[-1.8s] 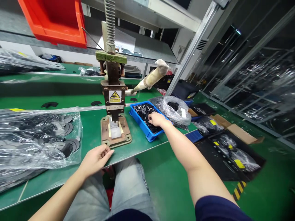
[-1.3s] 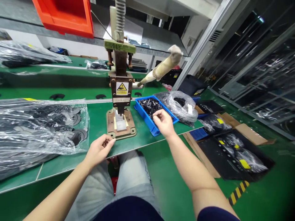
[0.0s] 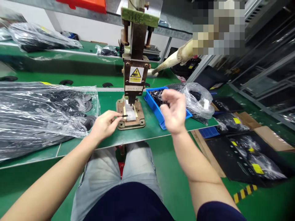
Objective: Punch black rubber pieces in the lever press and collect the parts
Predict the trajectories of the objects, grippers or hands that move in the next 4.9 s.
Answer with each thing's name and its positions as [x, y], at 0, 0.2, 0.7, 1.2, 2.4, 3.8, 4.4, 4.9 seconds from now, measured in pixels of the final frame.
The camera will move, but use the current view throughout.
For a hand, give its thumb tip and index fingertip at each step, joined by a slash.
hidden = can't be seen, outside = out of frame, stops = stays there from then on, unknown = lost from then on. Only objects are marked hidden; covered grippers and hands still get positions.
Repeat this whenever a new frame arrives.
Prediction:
tape-wrapped press lever: [182, 55] [185, 53] [162, 93] stops
small black strip: [124, 116] [127, 109] [129, 107] [132, 107] [132, 107] [132, 107] hidden hidden
curved black rubber piece: hidden hidden hidden [88, 99] [116, 110] [125, 107] [128, 111] [130, 110]
left hand: [121, 119]/[122, 117] [122, 110]/[124, 109] [126, 110]/[129, 110] [93, 101]/[89, 95] [114, 110]/[113, 105] [128, 104]/[122, 108] [132, 107]/[126, 108] [125, 106]/[124, 106]
right hand: [160, 109]/[164, 94] [203, 57]/[192, 33] [164, 105]/[164, 113] [161, 113]/[161, 116] stops

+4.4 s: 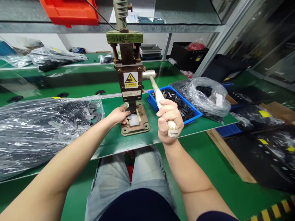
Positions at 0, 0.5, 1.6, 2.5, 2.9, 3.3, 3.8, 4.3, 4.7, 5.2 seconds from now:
tape-wrapped press lever: [159, 97] [158, 97] [157, 96] [156, 96] [157, 96] [156, 96] [157, 96] [174, 36] [176, 49] [176, 49]
small black strip: hidden hidden hidden hidden hidden hidden hidden hidden [132, 128] [133, 139]
curved black rubber piece: [130, 115] [132, 114] [132, 114] [132, 114] [132, 114] [132, 114] [132, 114] [129, 113] [126, 127] [131, 139]
curved black rubber piece: hidden hidden [104, 108] [124, 110] [125, 113] [126, 113] [126, 114] [125, 116] [116, 129] [122, 139]
left hand: [134, 112]/[128, 113] [126, 112]/[126, 111] [102, 110]/[105, 109] [128, 113]/[124, 115] [130, 111]/[124, 116] [131, 111]/[125, 115] [130, 112]/[126, 116] [128, 110]/[124, 117] [121, 127]/[115, 135] [125, 135]/[122, 143]
right hand: [159, 119]/[161, 121] [158, 119]/[160, 121] [159, 118]/[161, 120] [159, 119]/[161, 120] [159, 119]/[161, 120] [159, 118]/[161, 120] [159, 118]/[161, 120] [177, 55]/[183, 27] [131, 133]/[129, 124] [129, 140]/[126, 139]

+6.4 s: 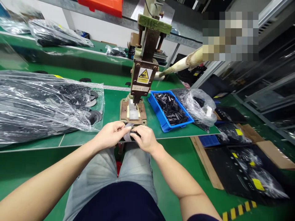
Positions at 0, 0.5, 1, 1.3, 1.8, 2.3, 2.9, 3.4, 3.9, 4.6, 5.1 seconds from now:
curved black rubber piece: [133, 133] [132, 130] [137, 139] [148, 129] hidden hidden hidden hidden hidden hidden hidden
curved black rubber piece: [128, 132] [128, 132] [133, 134] [147, 128] hidden hidden hidden hidden hidden hidden hidden
small black strip: hidden hidden hidden hidden hidden hidden hidden [180, 108] [139, 138] [133, 144] [128, 116]
left hand: [130, 128]/[120, 133] [132, 127]/[121, 133] [137, 133]/[135, 135] [131, 129]/[128, 134] [130, 135]/[125, 139] [131, 138]/[126, 141] [131, 139]/[127, 141] [130, 137]/[125, 140] [133, 142]/[138, 136] [129, 148]/[131, 144] [125, 118]/[124, 116]
right hand: [130, 134]/[131, 134] [132, 135]/[131, 133] [139, 136]/[137, 135] [154, 123]/[152, 123] [170, 76]/[170, 75] [170, 116]/[170, 110] [165, 113]/[168, 113] [178, 109]/[178, 108] [142, 137]/[141, 138] [135, 142]/[135, 142] [158, 113]/[159, 113]

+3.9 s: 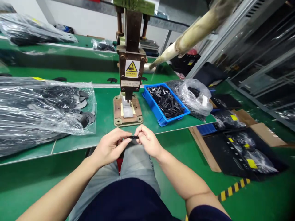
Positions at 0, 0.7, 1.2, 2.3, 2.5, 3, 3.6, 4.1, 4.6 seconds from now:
tape-wrapped press lever: [184, 43] [184, 43] [184, 43] [159, 89] [159, 87] [161, 87] [162, 89] stops
small black strip: [133, 137] [127, 143] [120, 114] [125, 103] [129, 103] [129, 103] [129, 103] hidden hidden
curved black rubber piece: hidden hidden hidden hidden hidden [83, 96] [119, 102] [126, 106] [126, 106]
left hand: [129, 141]/[133, 134] [125, 147]/[127, 143] [118, 117]/[118, 115] [119, 105]/[123, 104] [98, 98]/[97, 95] [83, 97]/[85, 92] [123, 101]/[117, 102] [131, 103]/[126, 103] [129, 102]/[126, 102]
right hand: [137, 134]/[136, 136] [131, 140]/[131, 141] [151, 107]/[152, 108] [159, 113]/[158, 116] stops

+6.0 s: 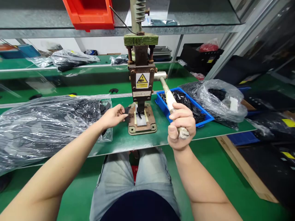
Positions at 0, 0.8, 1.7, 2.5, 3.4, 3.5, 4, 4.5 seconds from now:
tape-wrapped press lever: [170, 99] [170, 99] [192, 50] stops
small black strip: hidden hidden [138, 125] [144, 152] [136, 156] [136, 151] [130, 137] hidden
curved black rubber piece: [139, 114] [139, 114] [131, 125] [139, 158] [126, 161] [127, 155] [124, 137] [122, 154]
curved black rubber piece: [126, 114] [133, 113] [124, 126] [129, 156] [119, 159] [120, 154] [119, 134] [118, 151]
left hand: [129, 116]/[124, 113] [138, 112]/[130, 115] [127, 123]/[121, 128] [135, 155]/[124, 157] [120, 157]/[114, 163] [121, 150]/[116, 157] [120, 131]/[115, 138] [115, 149]/[111, 154]
right hand: [170, 126]/[172, 126] [170, 125]/[172, 125] [146, 124]/[146, 114] [142, 157]/[138, 151] [123, 162]/[128, 158] [125, 154]/[130, 153] [125, 137]/[127, 139] [123, 155]/[124, 154]

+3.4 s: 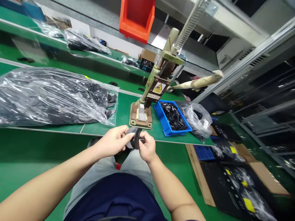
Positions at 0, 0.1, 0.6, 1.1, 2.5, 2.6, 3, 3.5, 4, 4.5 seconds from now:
small black strip: [142, 139] [141, 135] [137, 124] hidden hidden hidden hidden hidden hidden hidden
curved black rubber piece: [137, 139] [137, 136] [133, 124] [131, 135] hidden hidden hidden hidden hidden hidden
curved black rubber piece: [131, 137] [132, 134] [129, 121] [128, 133] hidden hidden hidden hidden hidden hidden
small black strip: hidden hidden hidden hidden hidden hidden hidden hidden [160, 129] [146, 135]
left hand: [137, 134]/[128, 138] [137, 130]/[129, 135] [133, 118]/[127, 123] [128, 130]/[122, 133] [129, 136]/[125, 139] [129, 137]/[125, 139] [129, 138]/[125, 139] [129, 138]/[125, 139] [141, 135]/[142, 130] [141, 137]/[143, 135]
right hand: [134, 140]/[135, 139] [135, 135]/[135, 136] [133, 125]/[133, 127] [130, 136]/[130, 137] unknown

